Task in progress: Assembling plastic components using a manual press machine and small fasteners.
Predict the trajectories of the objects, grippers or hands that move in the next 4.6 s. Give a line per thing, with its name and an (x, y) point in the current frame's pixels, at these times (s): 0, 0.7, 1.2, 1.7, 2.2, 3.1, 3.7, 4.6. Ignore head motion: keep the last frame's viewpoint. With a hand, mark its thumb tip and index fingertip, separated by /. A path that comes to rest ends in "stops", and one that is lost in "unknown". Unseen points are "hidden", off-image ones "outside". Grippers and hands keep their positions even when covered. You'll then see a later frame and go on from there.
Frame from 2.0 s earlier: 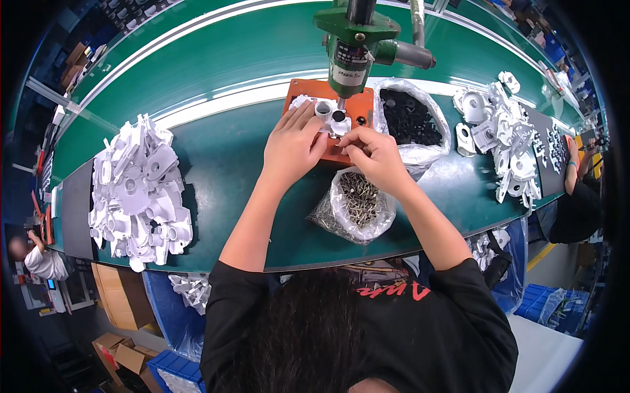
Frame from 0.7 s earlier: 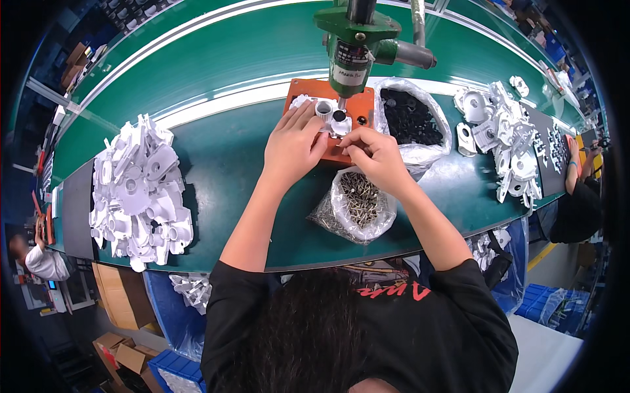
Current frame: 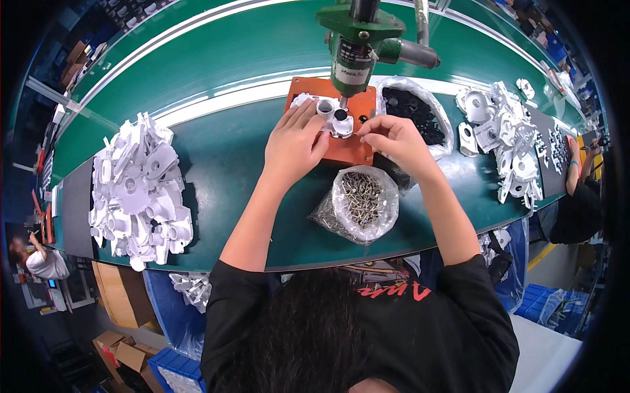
white plastic housing with black cap: (325, 112) (325, 112) (325, 112) (325, 112) (325, 112) (333, 113) (330, 106) (306, 152)
metal press lever: (421, 19) (421, 19) (421, 19) outside (472, 82) outside (430, 16) (430, 16)
small metal pin: (357, 135) (346, 111) hidden hidden hidden hidden hidden hidden
right hand: (367, 137)/(361, 132) (346, 112)/(340, 102) (357, 97)/(350, 89) outside (589, 294)/(573, 278) outside (448, 162)/(457, 146) (494, 181)/(510, 178)

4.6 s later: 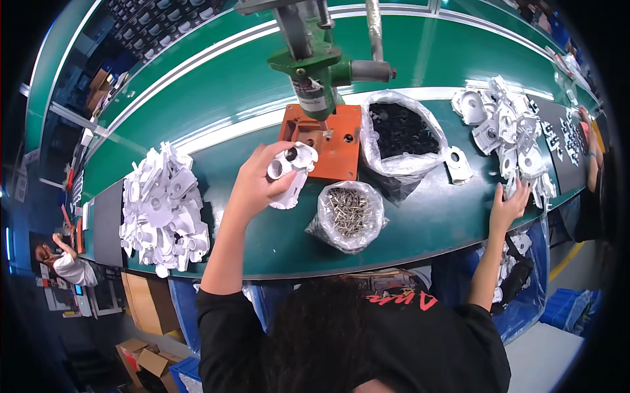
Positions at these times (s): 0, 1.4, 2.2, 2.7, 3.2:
white plastic housing with black cap: (289, 173) (304, 198) (379, 256) (369, 279) (382, 297)
white plastic cover with round hole: hidden (318, 207) (387, 254) (375, 280) (395, 298)
left hand: (292, 174)/(287, 144) (307, 185)/(315, 188) (371, 243)/(369, 235) (360, 254)/(361, 248) (376, 280)/(381, 276)
right hand: (502, 184)/(518, 178) (503, 187)/(513, 179) (364, 287)/(370, 224) (360, 308)/(365, 249) (388, 329)/(383, 273)

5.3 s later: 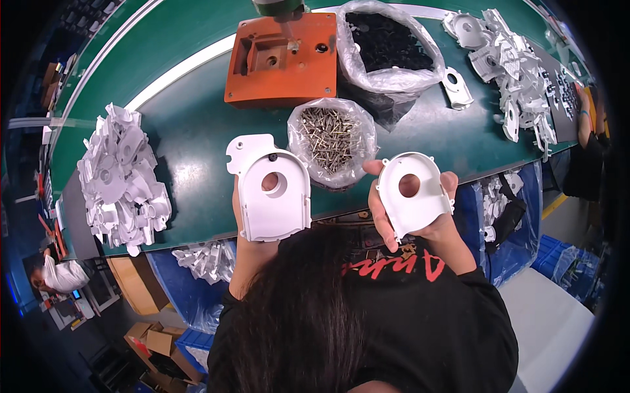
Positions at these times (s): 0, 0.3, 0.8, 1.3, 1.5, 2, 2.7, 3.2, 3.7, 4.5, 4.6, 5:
white plastic housing with black cap: (271, 192) (260, 193) (256, 197) (256, 200) (251, 196) (243, 176) (243, 170) stops
white plastic cover with round hole: (412, 196) (413, 200) (409, 204) (408, 204) (408, 203) (432, 168) (325, 209) (285, 202) (299, 214) (323, 209) stops
small metal pin: hidden hidden hidden hidden hidden hidden hidden hidden (336, 131) (328, 185) stops
left hand: (238, 164)/(255, 146) (231, 167)/(250, 145) (223, 172)/(250, 153) (226, 180)/(237, 158) (220, 180)/(231, 160) (226, 154)/(223, 159) (310, 210)/(318, 166) (271, 190)/(281, 167) (276, 208)/(308, 161) (297, 200)/(326, 167) (298, 199)/(325, 167) (310, 206)/(326, 169)
right hand: (454, 170)/(356, 159) (454, 180)/(355, 170) (452, 188)/(352, 174) (450, 189)/(350, 176) (449, 186)/(352, 175) (469, 162)/(404, 125) (355, 220)/(323, 195) (326, 129)/(319, 116) (339, 139)/(338, 126) (344, 187)/(339, 180) stops

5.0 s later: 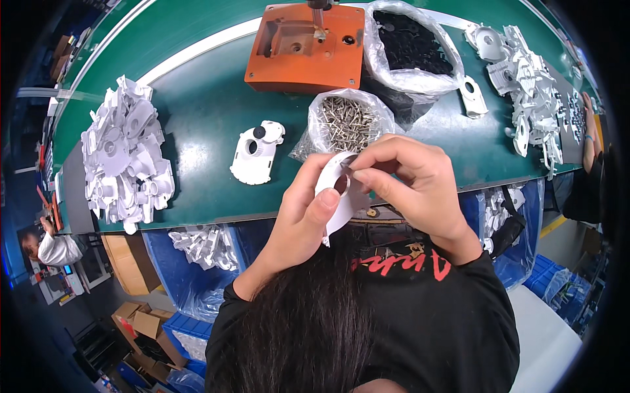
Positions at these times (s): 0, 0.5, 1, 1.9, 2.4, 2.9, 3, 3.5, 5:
white plastic housing with black cap: (256, 153) (256, 153) (256, 153) (256, 153) (256, 153) (256, 153) (256, 153) (256, 153) (377, 147)
white plastic cover with round hole: (341, 195) (357, 215) (363, 227) (361, 226) (365, 215) (371, 217) (372, 218) (384, 192) (370, 183)
small metal pin: (348, 170) (371, 198) (379, 206) (374, 197) (385, 186) (416, 193) (415, 198) hidden hidden
left hand: (331, 190)/(344, 157) (357, 211)/(368, 194) (364, 214)/(378, 206) (359, 200)/(371, 204) (355, 181)/(380, 188) (348, 176)/(377, 181) (350, 176)/(379, 183) (274, 160)/(260, 134) (369, 185)/(340, 110)
right hand: (361, 176)/(357, 165) (379, 208)/(362, 179) (387, 215)/(374, 197) (382, 203)/(370, 192) (395, 187)/(395, 174) (426, 184)/(413, 188) (421, 196)/(406, 200) (410, 194)/(398, 190) (398, 171)/(392, 167)

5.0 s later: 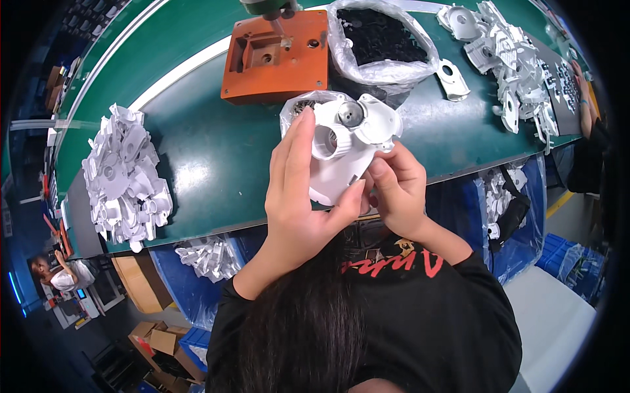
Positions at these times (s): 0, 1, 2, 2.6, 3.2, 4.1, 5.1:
white plastic housing with black cap: (346, 142) (275, 94) (271, 47) stops
left hand: (344, 181)/(299, 112) (274, 121)/(255, 68) (273, 78)/(272, 42) (295, 84)/(280, 49) (296, 83)/(282, 48) (298, 82)/(280, 49) (299, 76)/(279, 46)
right hand: (370, 164)/(366, 161) (406, 164)/(394, 155) (413, 106)/(406, 99) (307, 27)/(299, 21) (305, 31)/(289, 21) (294, 39)/(280, 29) unknown

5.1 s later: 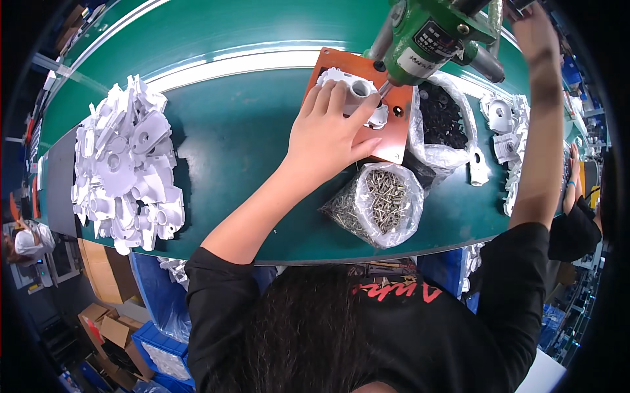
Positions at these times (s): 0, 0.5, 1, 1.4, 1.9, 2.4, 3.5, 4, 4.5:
white plastic housing with black cap: (355, 96) (355, 96) (355, 96) (355, 96) (359, 95) (358, 88) (383, 150) (414, 209) (410, 218)
white plastic cover with round hole: hidden hidden hidden hidden hidden hidden (390, 184) (418, 253) (406, 262)
metal press lever: (495, 22) (528, 64) (566, 150) (517, 159) (530, 154) (517, 37) stops
left hand: (373, 137)/(369, 101) (362, 153)/(351, 109) (372, 153)/(366, 110) (368, 154)/(359, 110) (367, 119)/(347, 79) (365, 91)/(348, 61) (384, 159)/(422, 159) (419, 230)/(422, 172) (413, 238)/(417, 191)

